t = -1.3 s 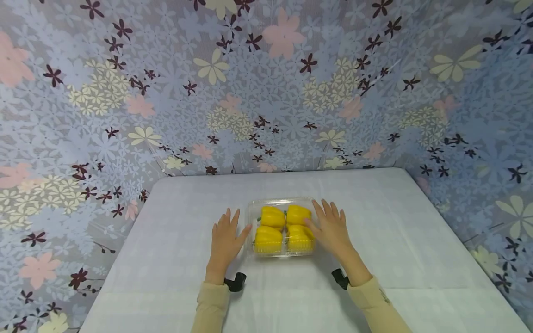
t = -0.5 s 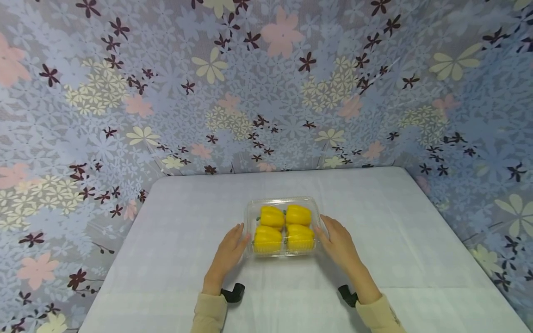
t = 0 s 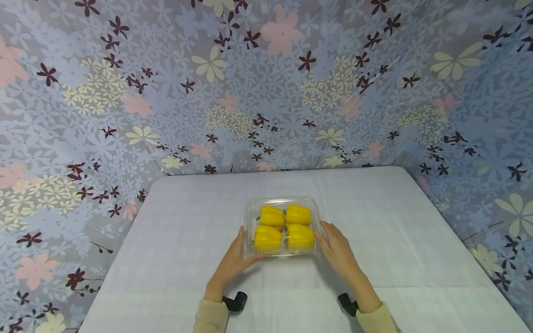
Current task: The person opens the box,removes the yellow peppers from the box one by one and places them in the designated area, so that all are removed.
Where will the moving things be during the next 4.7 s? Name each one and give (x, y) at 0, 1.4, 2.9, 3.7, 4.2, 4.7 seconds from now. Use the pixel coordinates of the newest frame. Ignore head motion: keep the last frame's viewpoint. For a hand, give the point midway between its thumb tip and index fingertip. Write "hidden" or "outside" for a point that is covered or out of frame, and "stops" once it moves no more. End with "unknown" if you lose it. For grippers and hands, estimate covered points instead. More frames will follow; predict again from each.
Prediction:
clear plastic clamshell box: (282, 227) (282, 227) (283, 227) (284, 223) (283, 216) (284, 213)
right hand: (324, 225) (322, 228) (323, 228) (323, 210) (320, 190) (319, 177)

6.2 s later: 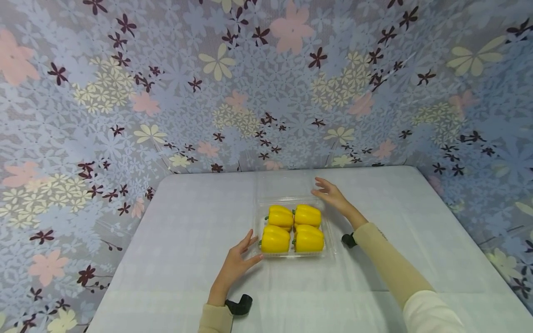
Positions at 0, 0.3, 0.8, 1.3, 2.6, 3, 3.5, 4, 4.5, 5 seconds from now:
right hand: (321, 184) (321, 185) (323, 185) (318, 188) (306, 210) (305, 211) (305, 211) (306, 210) (307, 204) (311, 200)

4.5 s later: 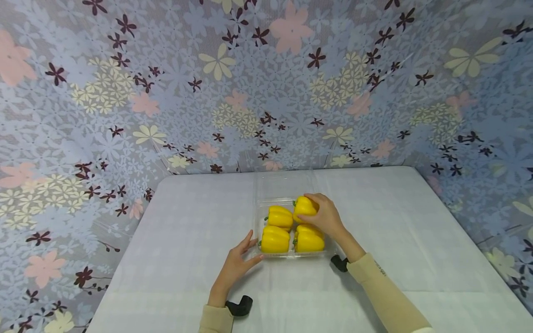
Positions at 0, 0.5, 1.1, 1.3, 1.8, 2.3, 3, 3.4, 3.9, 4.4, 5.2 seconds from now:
yellow bell pepper: (306, 209) (310, 205) (316, 201) (320, 200) (331, 198) (337, 199) (343, 206) (345, 209) (347, 211) (347, 212) (350, 213)
right hand: (307, 205) (311, 200) (318, 195) (322, 194) (334, 192) (340, 193) (347, 199) (349, 202) stops

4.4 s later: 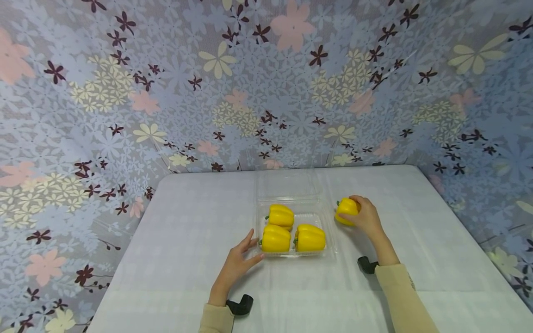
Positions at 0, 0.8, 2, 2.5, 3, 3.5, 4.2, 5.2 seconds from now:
right hand: (350, 205) (352, 202) (319, 212) (312, 220) (309, 224) (307, 229) (305, 235) (308, 225)

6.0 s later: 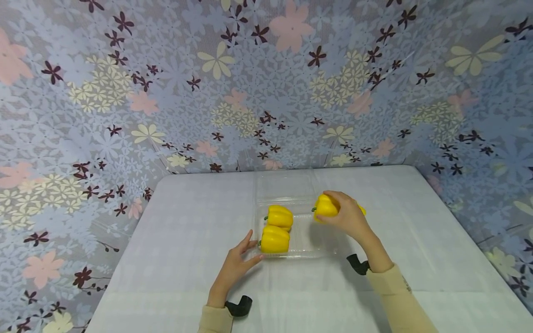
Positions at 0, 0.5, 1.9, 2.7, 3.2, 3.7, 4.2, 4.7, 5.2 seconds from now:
yellow bell pepper: (327, 208) (339, 203) (383, 204) (383, 212) (381, 216) (381, 218) stops
right hand: (326, 204) (339, 198) (384, 194) (384, 203) (381, 207) (379, 209) (380, 206) (371, 199) (339, 201)

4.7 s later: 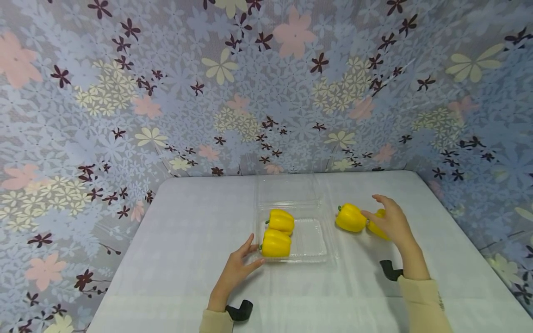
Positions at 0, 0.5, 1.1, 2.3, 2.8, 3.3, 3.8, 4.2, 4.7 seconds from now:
right hand: (372, 203) (340, 205) (305, 218) (281, 238) (279, 241) (277, 241) (275, 240) (276, 238) (278, 234)

